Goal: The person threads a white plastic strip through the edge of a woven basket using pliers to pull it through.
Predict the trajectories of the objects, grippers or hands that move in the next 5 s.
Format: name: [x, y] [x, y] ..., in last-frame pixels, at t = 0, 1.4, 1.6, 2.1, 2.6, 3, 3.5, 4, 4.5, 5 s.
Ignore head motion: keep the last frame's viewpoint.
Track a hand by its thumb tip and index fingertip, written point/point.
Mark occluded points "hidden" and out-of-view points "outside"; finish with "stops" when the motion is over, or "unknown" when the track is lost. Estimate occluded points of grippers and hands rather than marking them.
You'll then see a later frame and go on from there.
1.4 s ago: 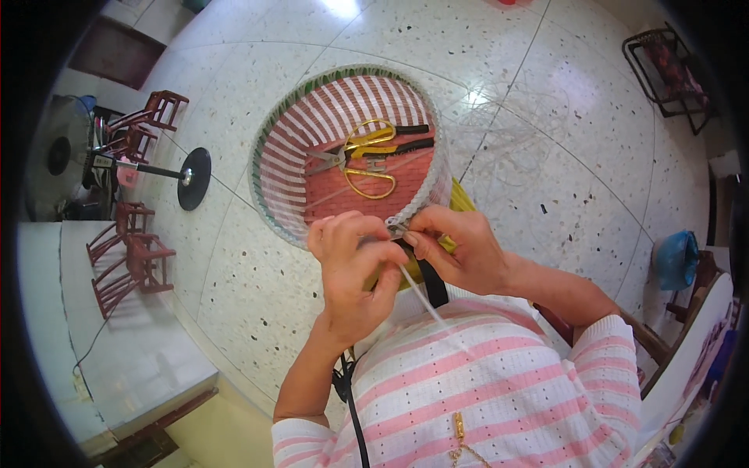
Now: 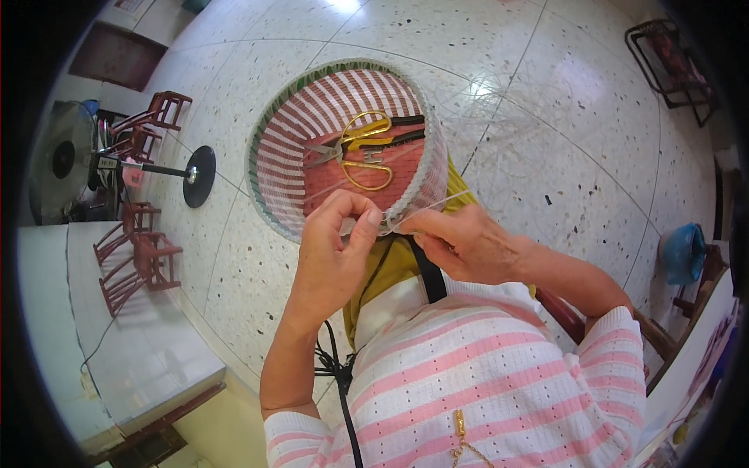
white plastic strip: [431, 206] [409, 247] [400, 231] [442, 224] [474, 236] [454, 235] [449, 239] [433, 230] [437, 253] [451, 259]
left hand: [377, 211]/[373, 218] [378, 219]/[384, 194] [377, 210]/[385, 191] [378, 215]/[390, 211] [394, 236]/[391, 230] [398, 228]/[398, 219] [391, 217]/[402, 210] [397, 223]/[404, 214] [391, 221]/[396, 207] [385, 227]/[391, 209]
right hand: [429, 239]/[407, 229] [408, 203]/[404, 201] [405, 204]/[403, 200] [416, 213]/[406, 209] [427, 230]/[411, 213] [428, 230]/[412, 203] [430, 236]/[415, 213] [422, 234]/[418, 214] stops

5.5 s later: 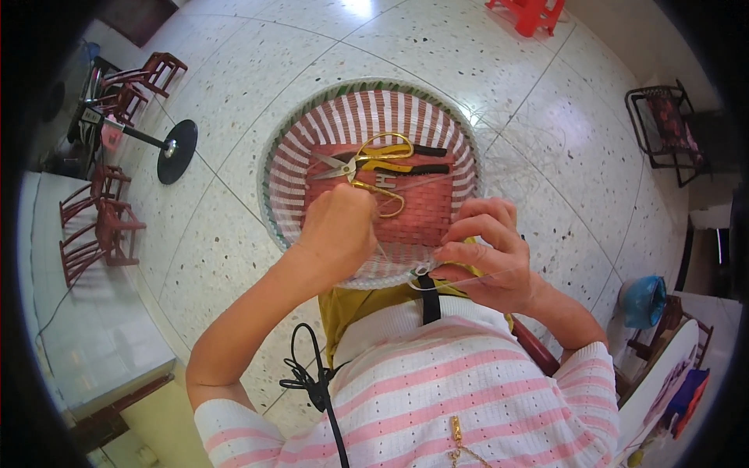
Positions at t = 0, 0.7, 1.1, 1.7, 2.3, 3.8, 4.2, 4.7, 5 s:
white plastic strip: [421, 285] [434, 283] [452, 291] [457, 311] [444, 273] [442, 217] [401, 232] [414, 201] [402, 196]
left hand: [378, 225]/[374, 221] [401, 278]/[401, 257] [391, 260]/[402, 253] [405, 259]/[416, 246] [390, 232]/[390, 231] [402, 280]/[391, 265] [406, 286]/[398, 272] [410, 285]/[395, 266] [411, 284]/[390, 260]
right hand: [437, 275]/[444, 255] [468, 293]/[463, 271] [496, 241]/[488, 276] [442, 261]/[461, 299] [415, 206]/[423, 205] [375, 189]/[376, 183] [430, 210]/[435, 212] [375, 100]/[360, 95] [370, 119]/[360, 121]

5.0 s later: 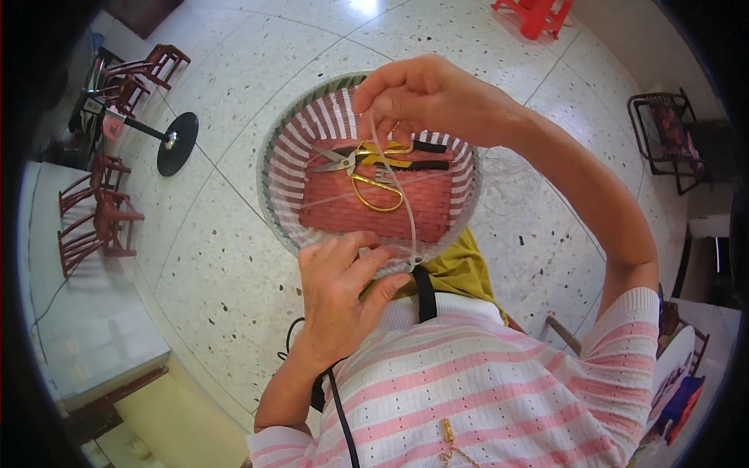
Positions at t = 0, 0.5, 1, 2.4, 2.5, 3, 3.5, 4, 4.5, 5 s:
white plastic strip: [400, 190] [412, 191] [398, 185] [401, 200] [412, 197] [406, 195] [408, 186] [412, 202] [442, 291] [437, 292]
left hand: [407, 279]/[387, 255] [419, 278]/[395, 249] [404, 241]/[396, 247] [397, 233]/[395, 228] [395, 235]/[397, 229] [414, 183]/[414, 152] [415, 205]/[412, 204] [391, 225]/[396, 224] [398, 231]/[403, 227] [413, 226]/[422, 218]
right hand: [370, 111]/[359, 113] [394, 146]/[394, 141] [369, 159]/[383, 167] [434, 201]/[423, 196] [446, 224]/[437, 220] [435, 264]/[439, 257] [426, 250]/[432, 243] [425, 263]/[429, 259] [462, 355]/[467, 349] [454, 376]/[453, 368]

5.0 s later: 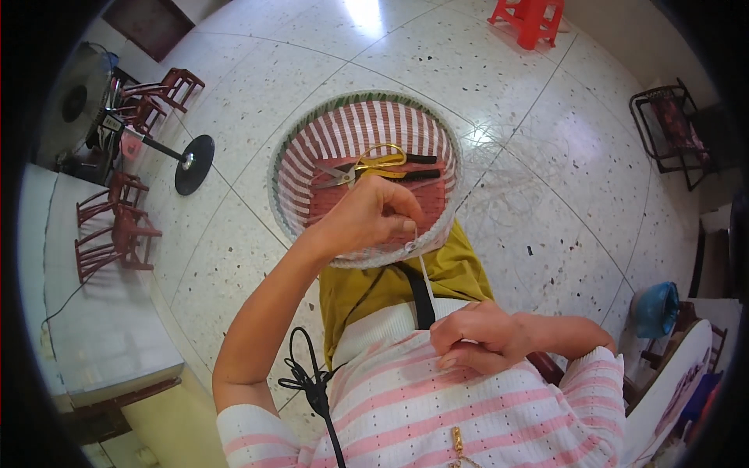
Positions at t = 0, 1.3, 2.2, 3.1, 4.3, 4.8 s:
white plastic strip: [426, 281] [406, 298] [393, 330] [385, 328] [426, 278] [441, 300]
left hand: [409, 228]/[417, 220] [407, 258]/[402, 244] [406, 268]/[403, 256] [405, 272]/[401, 257] [407, 266]/[402, 250] [408, 266]/[404, 251]
right hand: [444, 364]/[444, 356] [431, 380]/[423, 370] [411, 242]/[410, 238] [395, 249]/[395, 247] [428, 276]/[432, 288] [420, 257]/[427, 278]

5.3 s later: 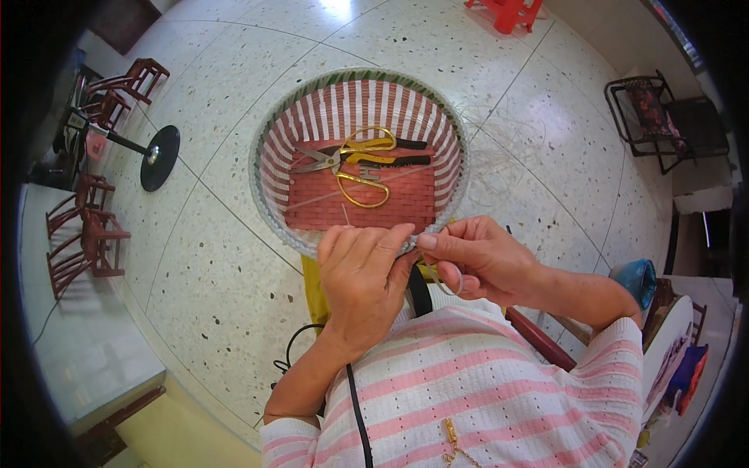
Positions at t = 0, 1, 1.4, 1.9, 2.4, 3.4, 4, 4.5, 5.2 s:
white plastic strip: [447, 287] [411, 263] [421, 284] [414, 255] [430, 257] [418, 187] [418, 186] [367, 223] [368, 229]
left hand: [410, 254]/[406, 228] [407, 250]/[401, 239] [405, 252]/[401, 239] [419, 273]/[407, 239] [437, 293]/[411, 242] [413, 255]/[405, 243] [412, 256]/[403, 245] [409, 261]/[402, 245] [405, 269]/[398, 253]
right hand: [425, 235]/[439, 264] [416, 253]/[408, 259] [417, 248]/[406, 260] [422, 260]/[413, 254] [428, 217]/[424, 220] [410, 97]/[407, 115] [402, 101]/[399, 114] [303, 203]/[302, 203] [335, 203]/[351, 213]

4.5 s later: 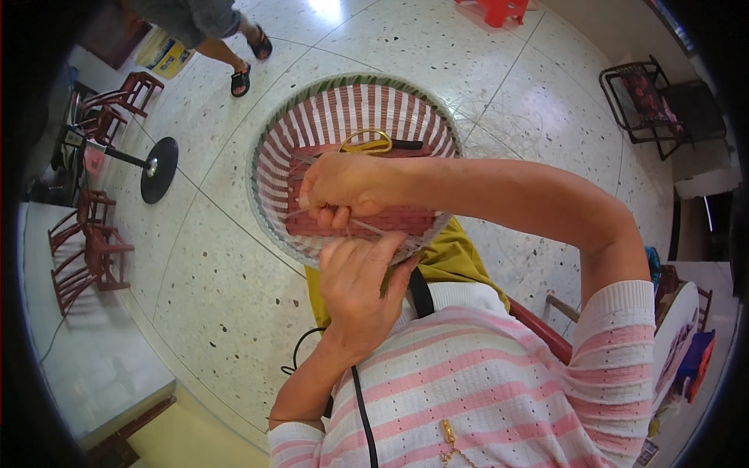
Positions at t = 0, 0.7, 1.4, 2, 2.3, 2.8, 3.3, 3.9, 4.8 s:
red and white woven basket: [355, 172] [356, 174] [352, 173] [352, 176] [352, 174] [355, 177] [358, 185] [371, 195] [386, 191]
white plastic strip: [365, 226] [366, 232] [338, 224] [379, 205] [388, 213] [404, 233] [417, 247] [440, 252] [448, 245]
left hand: [408, 262]/[400, 247] [405, 270]/[396, 255] [401, 263]/[376, 249] [400, 275]/[387, 263] [401, 275]/[391, 263] [401, 282]/[389, 271] [408, 293]/[399, 283] [418, 295]/[416, 287] [423, 291]/[420, 282]
right hand: [301, 210]/[301, 210] [332, 208]/[349, 217] [377, 251]/[377, 250] [348, 155]/[332, 158] [365, 160]/[351, 163] [395, 245]/[391, 249] [411, 260]/[401, 268] [429, 265]/[417, 274] [426, 265]/[425, 265]

